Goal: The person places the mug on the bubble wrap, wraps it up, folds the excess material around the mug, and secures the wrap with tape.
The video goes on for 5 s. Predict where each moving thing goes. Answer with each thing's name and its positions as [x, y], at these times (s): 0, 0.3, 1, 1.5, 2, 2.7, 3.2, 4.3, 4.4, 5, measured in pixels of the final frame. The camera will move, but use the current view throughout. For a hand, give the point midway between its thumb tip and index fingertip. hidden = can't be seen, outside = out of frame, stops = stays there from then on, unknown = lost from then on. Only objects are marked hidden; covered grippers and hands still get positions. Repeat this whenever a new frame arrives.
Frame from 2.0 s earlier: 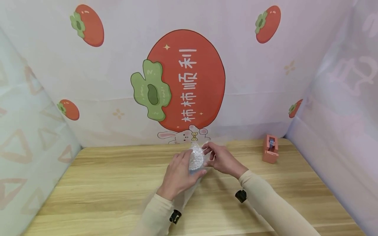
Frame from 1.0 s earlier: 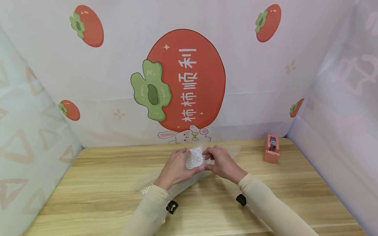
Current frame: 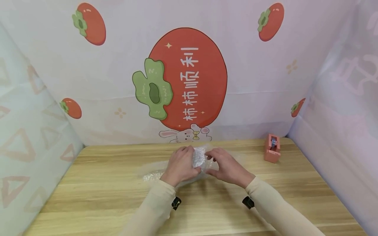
right hand: [202, 165] [205, 162] [212, 158] [208, 153] [207, 157] [205, 160] stops

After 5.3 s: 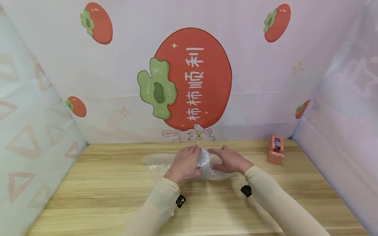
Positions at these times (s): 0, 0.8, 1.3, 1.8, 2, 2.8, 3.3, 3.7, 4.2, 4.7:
right hand: [207, 160] [209, 156] [207, 155] [207, 153] [206, 152] [207, 154] [209, 158] [210, 157] [208, 156] [212, 158]

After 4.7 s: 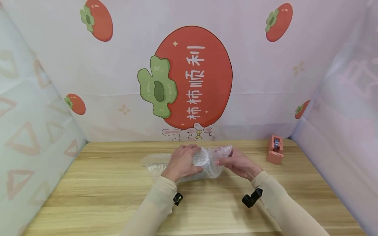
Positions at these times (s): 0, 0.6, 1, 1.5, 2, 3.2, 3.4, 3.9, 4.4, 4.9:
right hand: [211, 157] [213, 151] [211, 150] [208, 154] [207, 153] [201, 153] [202, 156] [205, 158] [201, 161] [201, 162]

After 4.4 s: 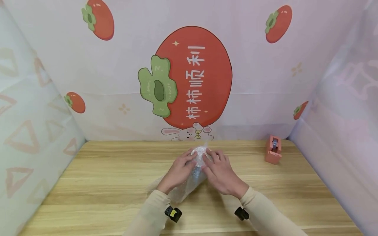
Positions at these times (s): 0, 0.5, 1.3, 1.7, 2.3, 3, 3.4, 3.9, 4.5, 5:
left hand: [194, 157] [194, 158] [192, 157] [191, 159] [191, 159] [194, 162] [190, 166] [187, 164] [195, 157] [197, 158]

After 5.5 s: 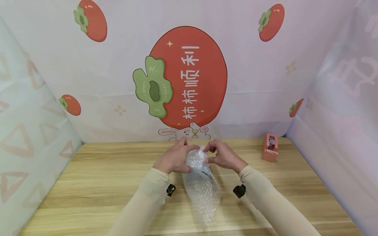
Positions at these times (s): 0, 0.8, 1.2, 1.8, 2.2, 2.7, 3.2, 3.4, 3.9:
right hand: [202, 159] [195, 160] [196, 160] [195, 161] [198, 156] [204, 163] [204, 166] [203, 164] [206, 165]

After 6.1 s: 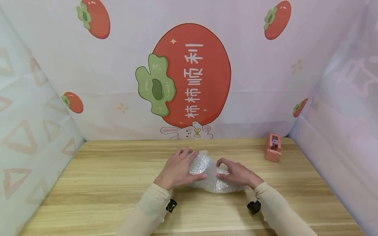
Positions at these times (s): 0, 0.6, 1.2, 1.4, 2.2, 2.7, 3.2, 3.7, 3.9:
right hand: [214, 173] [214, 171] [218, 169] [217, 170] [223, 159] [224, 149] [215, 159] [212, 154] [211, 154]

